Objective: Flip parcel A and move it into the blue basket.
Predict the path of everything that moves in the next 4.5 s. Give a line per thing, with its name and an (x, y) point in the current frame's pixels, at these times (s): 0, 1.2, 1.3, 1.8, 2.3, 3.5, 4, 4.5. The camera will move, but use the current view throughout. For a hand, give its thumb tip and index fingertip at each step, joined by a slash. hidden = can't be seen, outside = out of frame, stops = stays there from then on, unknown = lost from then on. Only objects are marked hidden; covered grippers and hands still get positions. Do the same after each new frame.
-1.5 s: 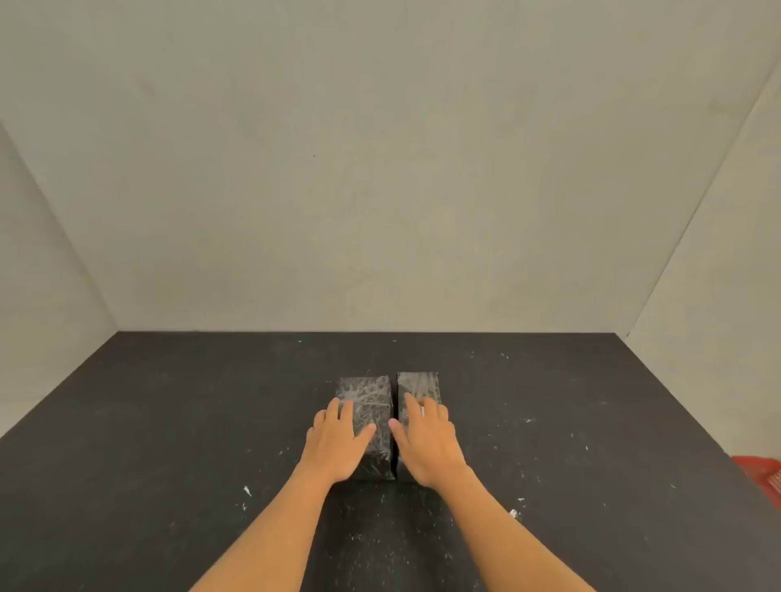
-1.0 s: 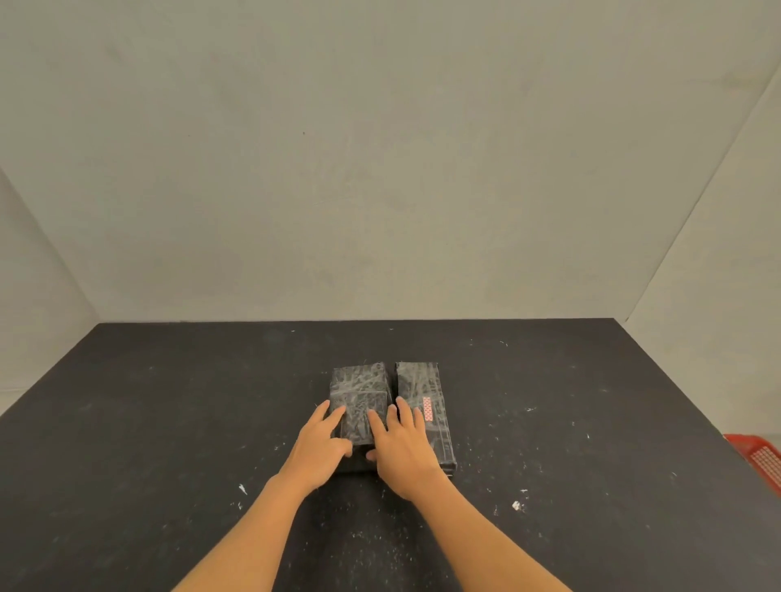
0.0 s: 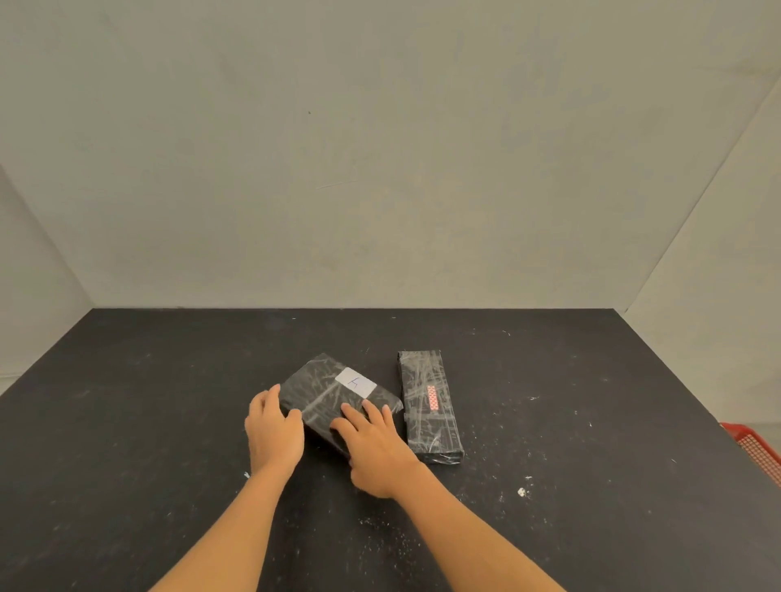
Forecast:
black wrapped parcel labeled A: (340, 403) (449, 359) (490, 363) (654, 382) (721, 373) (601, 470) (587, 473) (585, 471)
left hand: (291, 406)/(276, 383) (385, 392)/(364, 373) (423, 393)/(400, 371) (612, 410)/(575, 383) (695, 395)/(655, 372) (605, 471)/(584, 461) (591, 479)/(572, 468) (606, 480)/(586, 470)
right hand: (354, 458)/(336, 416) (481, 402)/(476, 348) (520, 408)/(518, 354) (692, 419)/(684, 375) (765, 419)/(752, 376) (633, 498)/(615, 472) (617, 495)/(598, 472) (626, 509)/(617, 482)

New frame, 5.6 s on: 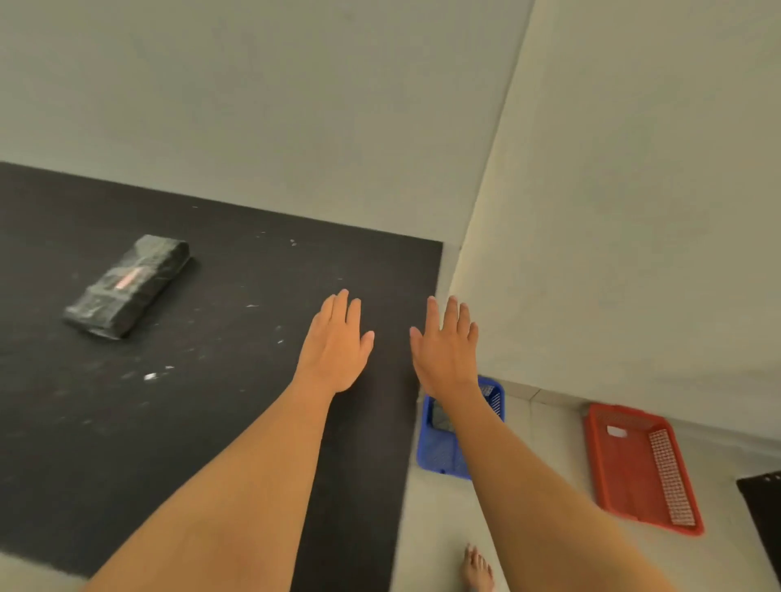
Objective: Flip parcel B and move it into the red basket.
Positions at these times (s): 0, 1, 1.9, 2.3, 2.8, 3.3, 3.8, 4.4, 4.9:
long black wrapped parcel labeled B: (128, 286) (128, 286) (111, 262) (107, 260) (105, 265) (111, 260) (121, 264) (184, 261) (308, 305)
left hand: (371, 327)/(354, 293) (135, 295)/(120, 258) (82, 276)/(92, 244) (67, 223)/(75, 225) (81, 272)/(65, 287) (93, 270)/(97, 247) (50, 272)/(50, 252) (99, 276)/(100, 247) (229, 325)/(218, 293)
right hand: (415, 326)/(436, 294) (163, 284)/(179, 248) (125, 278)/(151, 251) (146, 230)/(181, 253) (122, 264)/(155, 253) (100, 285)/(147, 255) (140, 291)/(155, 253) (213, 303)/(219, 254) (348, 344)/(351, 296)

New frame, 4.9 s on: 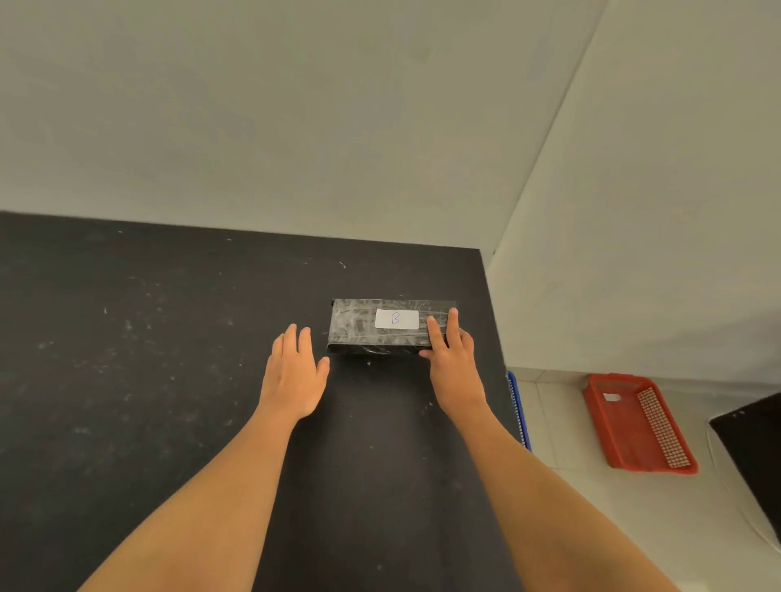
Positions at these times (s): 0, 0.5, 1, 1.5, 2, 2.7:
long black wrapped parcel labeled B: (393, 326) (497, 362) (664, 381) (710, 354) (687, 386) (618, 413)
left hand: (323, 355)/(301, 326) (434, 390)/(407, 358) (613, 410)/(580, 380) (669, 367)/(634, 347) (674, 385)/(647, 371) (613, 412)/(595, 402)
right hand: (437, 357)/(434, 313) (539, 398)/(540, 354) (708, 410)/(700, 372) (756, 380)/(740, 347) (716, 404)/(709, 382) (640, 424)/(633, 410)

